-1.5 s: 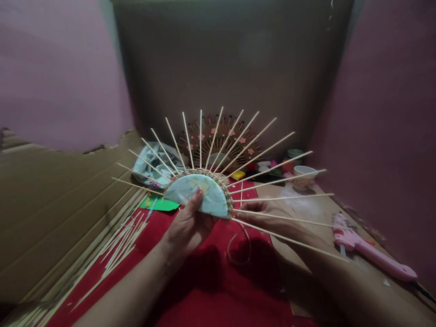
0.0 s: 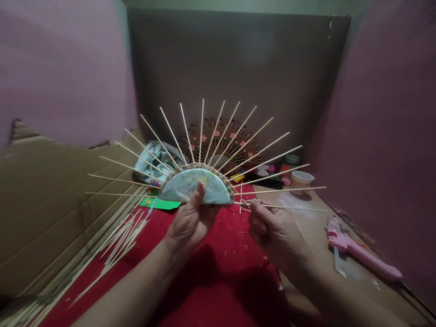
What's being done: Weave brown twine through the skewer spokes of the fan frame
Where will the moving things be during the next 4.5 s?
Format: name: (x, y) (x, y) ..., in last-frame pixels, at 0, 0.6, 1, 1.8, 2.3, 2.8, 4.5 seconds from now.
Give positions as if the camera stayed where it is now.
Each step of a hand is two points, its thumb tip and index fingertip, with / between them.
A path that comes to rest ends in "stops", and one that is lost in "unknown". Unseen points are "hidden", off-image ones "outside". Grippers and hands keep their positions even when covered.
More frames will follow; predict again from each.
fan frame with pale blue semicircle base and skewer spokes: (198, 181) (208, 186) (216, 184) (210, 187) (202, 183) (204, 183) (214, 190)
brown twine strand: (243, 203) (242, 204) (247, 208) (277, 231) (297, 224) (272, 201) (259, 204)
left hand: (204, 182)/(207, 179) (222, 192)/(223, 190) (242, 201)/(244, 202) (231, 205)/(234, 199) (225, 199)/(227, 192) (225, 200)/(227, 195) (238, 215)/(241, 215)
right hand: (253, 201)/(253, 212) (243, 206)/(240, 206) (249, 214)/(243, 210) (259, 207)/(260, 212) (290, 211)/(302, 218) (299, 193)/(302, 202) (267, 199)/(264, 201)

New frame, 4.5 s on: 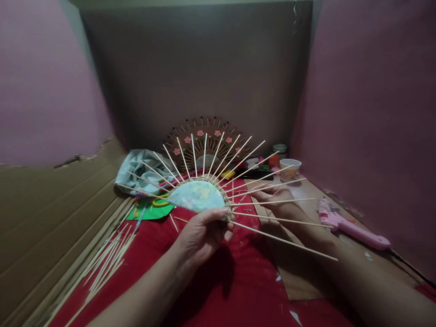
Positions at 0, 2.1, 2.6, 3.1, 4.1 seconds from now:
fan frame with pale blue semicircle base and skewer spokes: (198, 191) (210, 195) (212, 197) (214, 199) (208, 198)
brown twine strand: (247, 198) (262, 228) (262, 244) (263, 264) (264, 224)
left hand: (226, 213)/(228, 212) (229, 224)/(236, 230) (231, 228)/(240, 237) (237, 230)/(246, 236) (231, 222)/(233, 222)
right hand: (253, 192)/(251, 194) (247, 211)/(233, 193) unknown

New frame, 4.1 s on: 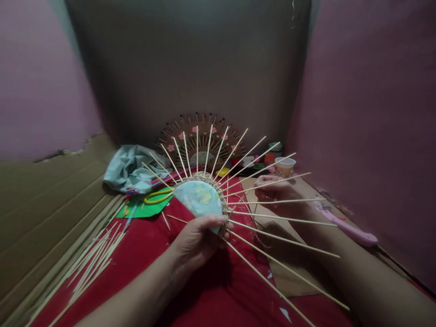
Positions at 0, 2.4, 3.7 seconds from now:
fan frame with pale blue semicircle base and skewer spokes: (201, 196) (211, 211) (207, 203)
brown twine strand: (258, 223) hidden (275, 200)
left hand: (225, 220)/(227, 220) (223, 238)/(232, 224) (210, 213)/(213, 191)

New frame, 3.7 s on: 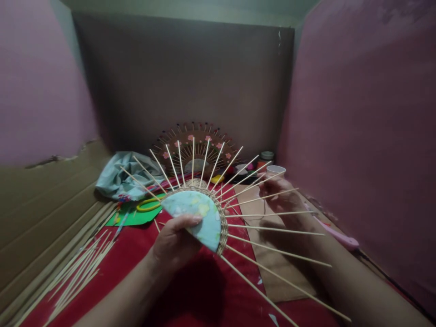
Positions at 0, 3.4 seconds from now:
fan frame with pale blue semicircle base and skewer spokes: (199, 210) (205, 223)
left hand: (201, 220)/(205, 198) (204, 238)/(219, 222)
right hand: (264, 179)/(264, 177) (238, 190)/(234, 188)

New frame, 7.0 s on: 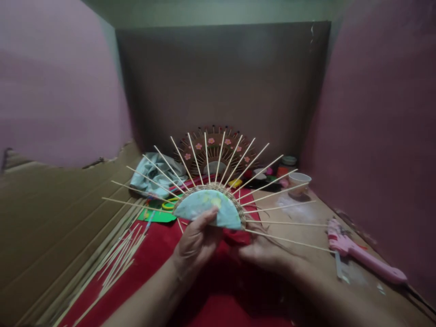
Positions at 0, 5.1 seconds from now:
fan frame with pale blue semicircle base and skewer spokes: (209, 202) (257, 220)

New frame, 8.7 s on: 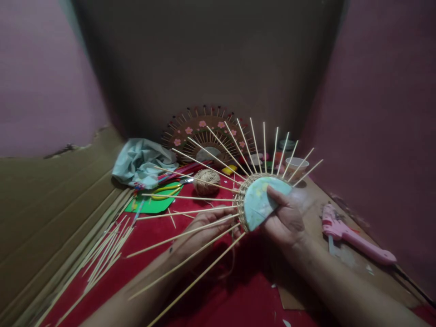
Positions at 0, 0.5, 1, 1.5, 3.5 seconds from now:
fan frame with pale blue semicircle base and skewer spokes: (260, 196) (253, 204) (259, 195) (265, 189) (253, 176)
brown twine strand: (233, 256) (209, 267) (217, 233) (224, 206) (229, 209)
left hand: (238, 219)/(248, 212) (237, 231)/(249, 217) unknown
right hand: (266, 187)/(262, 179) (261, 193)/(256, 190) (255, 200)/(255, 189) (263, 193)/(265, 181) (248, 177)/(245, 166)

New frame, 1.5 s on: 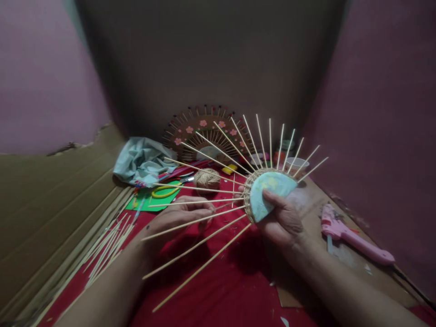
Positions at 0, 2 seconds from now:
fan frame with pale blue semicircle base and skewer spokes: (265, 189) (253, 176)
left hand: (213, 215)/(213, 219) (225, 241)/(224, 250)
right hand: (262, 192)/(265, 181) (248, 176)/(245, 166)

